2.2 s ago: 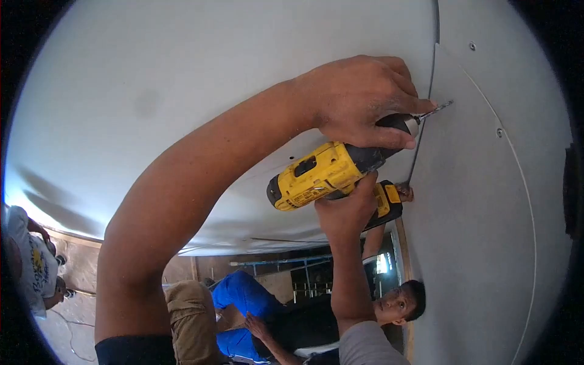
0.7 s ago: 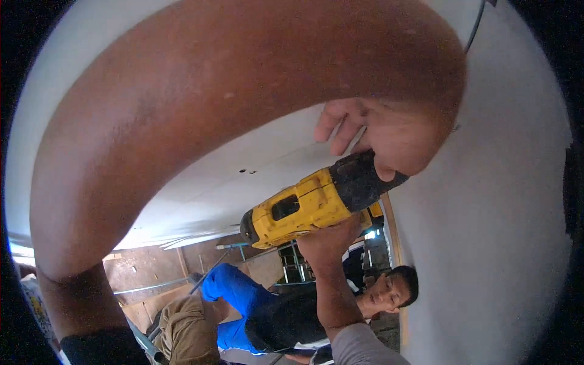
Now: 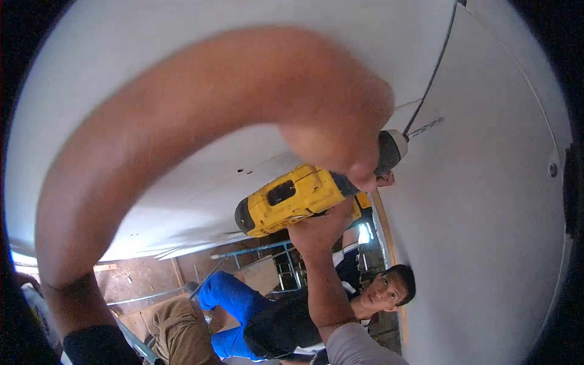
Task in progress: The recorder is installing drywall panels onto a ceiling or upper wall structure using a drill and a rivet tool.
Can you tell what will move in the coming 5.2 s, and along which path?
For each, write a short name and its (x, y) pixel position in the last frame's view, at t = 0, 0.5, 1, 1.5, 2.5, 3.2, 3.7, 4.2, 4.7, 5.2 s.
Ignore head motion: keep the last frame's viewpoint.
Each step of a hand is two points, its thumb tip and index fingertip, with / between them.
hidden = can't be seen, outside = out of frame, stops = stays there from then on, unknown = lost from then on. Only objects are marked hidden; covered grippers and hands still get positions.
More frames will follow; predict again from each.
yellow and black cordless drill: (315, 188) (328, 166) (317, 157) (313, 159) (316, 157) (322, 157) (322, 161) (325, 153) (327, 151) (359, 128)
left hand: (362, 180)/(343, 146) (325, 205)/(309, 167) (305, 202)/(305, 142) (300, 208)/(287, 146) (303, 202)/(302, 134) (310, 195)/(309, 140) (312, 203)/(308, 144) (307, 196)/(309, 137) (312, 192)/(312, 137) (342, 168)/(345, 119)
right hand: (282, 202)/(326, 178) (270, 184)/(324, 173) (279, 185)/(323, 176) (281, 189)/(322, 181) (287, 183)/(319, 178) (286, 183)/(324, 175) (292, 189)/(327, 179) (285, 180)/(321, 174) (284, 180)/(323, 172) (305, 165)/(350, 153)

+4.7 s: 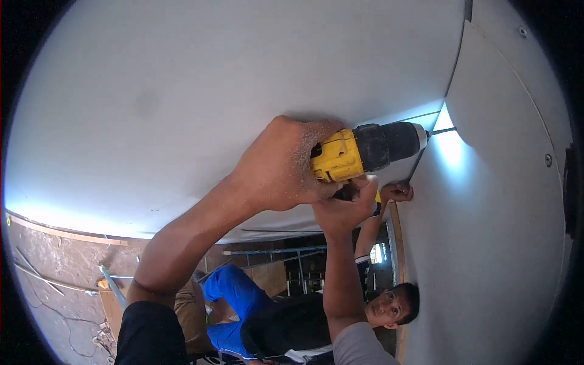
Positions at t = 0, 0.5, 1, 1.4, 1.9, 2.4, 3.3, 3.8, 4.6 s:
yellow and black cordless drill: (354, 154) (384, 138) (385, 144) (386, 139) (384, 143) (377, 148) (355, 150) (373, 142) (366, 152)
left hand: (337, 184)/(343, 139) (365, 168)/(372, 127) (360, 173)/(366, 127) (362, 169)/(370, 123) (358, 175)/(359, 130) (345, 185)/(352, 134) (475, 116)/(479, 89) (352, 166)/(357, 125) (365, 174)/(342, 150)
right hand: (314, 177)/(349, 175) (334, 166)/(375, 160) (322, 164)/(374, 152) (331, 172)/(385, 157) (332, 180)/(379, 156) (320, 180)/(371, 166) (317, 171)/(370, 155) (317, 173)/(369, 159) (320, 182)/(371, 164)

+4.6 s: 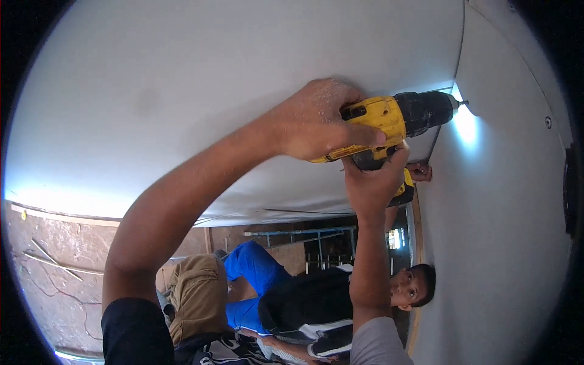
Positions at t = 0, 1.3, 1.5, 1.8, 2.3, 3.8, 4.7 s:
yellow and black cordless drill: (383, 121) (384, 122) (382, 122) (381, 125) (381, 121) (251, 306) (228, 327)
left hand: (383, 138)/(361, 119) (383, 154)/(370, 123) (384, 154)/(372, 122) (382, 157)/(376, 125) (380, 151)/(367, 122) (258, 319)/(248, 309) (202, 300)/(193, 286)
right hand: (342, 151)/(388, 134) (389, 146)/(379, 129) (388, 147)/(379, 130) (355, 163)/(390, 142) (347, 149)/(393, 145) (256, 321)/(254, 316) (242, 346)/(228, 323)

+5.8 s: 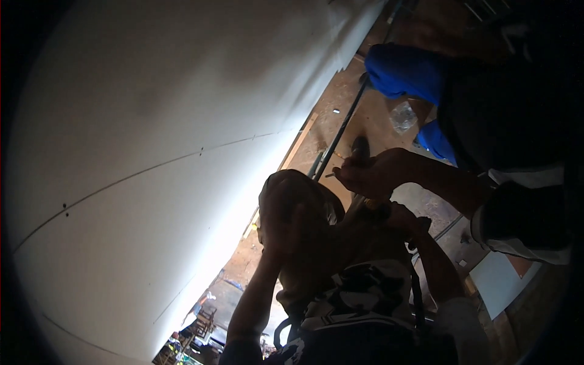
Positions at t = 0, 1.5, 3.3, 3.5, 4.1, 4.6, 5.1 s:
yellow and black cordless drill: (381, 206) (374, 200) (358, 142) (366, 136) stops
black hand riveter with green grips: hidden hidden (467, 219) (467, 219) (464, 221) (439, 238) (395, 224)
left hand: (301, 204)/(285, 182) (271, 236)/(273, 235) (263, 254)/(261, 251) (290, 208)/(294, 194) (450, 224)/(465, 208) (432, 218)/(440, 213) (369, 204)/(372, 192)
right hand: (375, 230)/(383, 210) (367, 217)/(374, 217) (346, 168)/(347, 164) (328, 183)/(325, 176) (401, 241)/(401, 239) (413, 223)/(415, 222) (411, 155)/(417, 155)

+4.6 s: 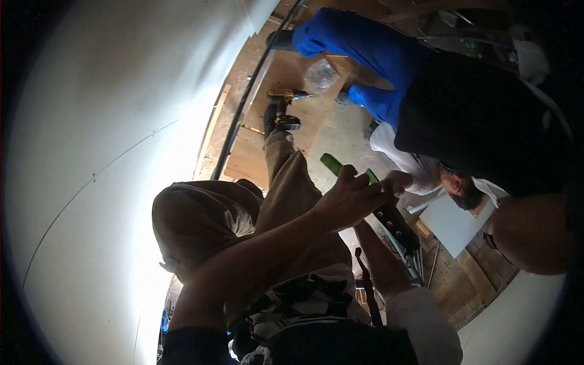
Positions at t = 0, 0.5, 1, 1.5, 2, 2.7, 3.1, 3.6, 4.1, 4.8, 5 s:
black hand riveter with green grips: (383, 208) (324, 214) (320, 161) (342, 65) hidden hidden hidden hidden hidden hidden hidden
left hand: (370, 203)/(380, 197) (281, 207)/(281, 192) (258, 213)/(249, 201) (165, 272)/(172, 251) unknown
right hand: (350, 196)/(353, 194) (341, 119)/(348, 118) (316, 223)/(323, 185) outside/(254, 339) unknown

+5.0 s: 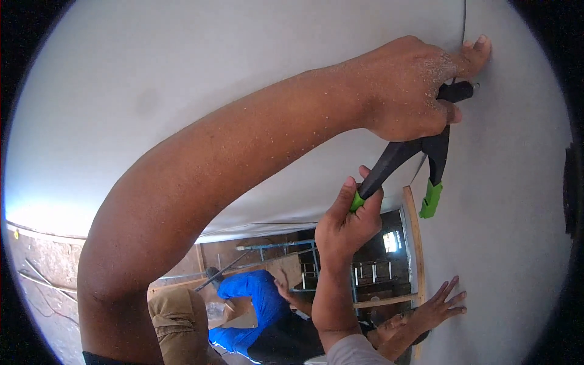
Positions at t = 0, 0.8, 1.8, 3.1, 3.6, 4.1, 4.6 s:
black hand riveter with green grips: (423, 142) (431, 118) (450, 157) (432, 118) (436, 126) (443, 130) (433, 131)
left hand: (452, 111)/(469, 50) (430, 170)/(426, 141) (466, 178)/(456, 145) (461, 133)/(433, 150) (404, 189)/(400, 211) (423, 189)/(397, 169) (375, 113)/(411, 147)
right hand: (352, 179)/(362, 170) (350, 185)/(360, 168) (442, 198)/(449, 193) (424, 182)/(431, 179) (435, 185)/(440, 184) (469, 208)/(452, 214) (458, 211)/(447, 214)

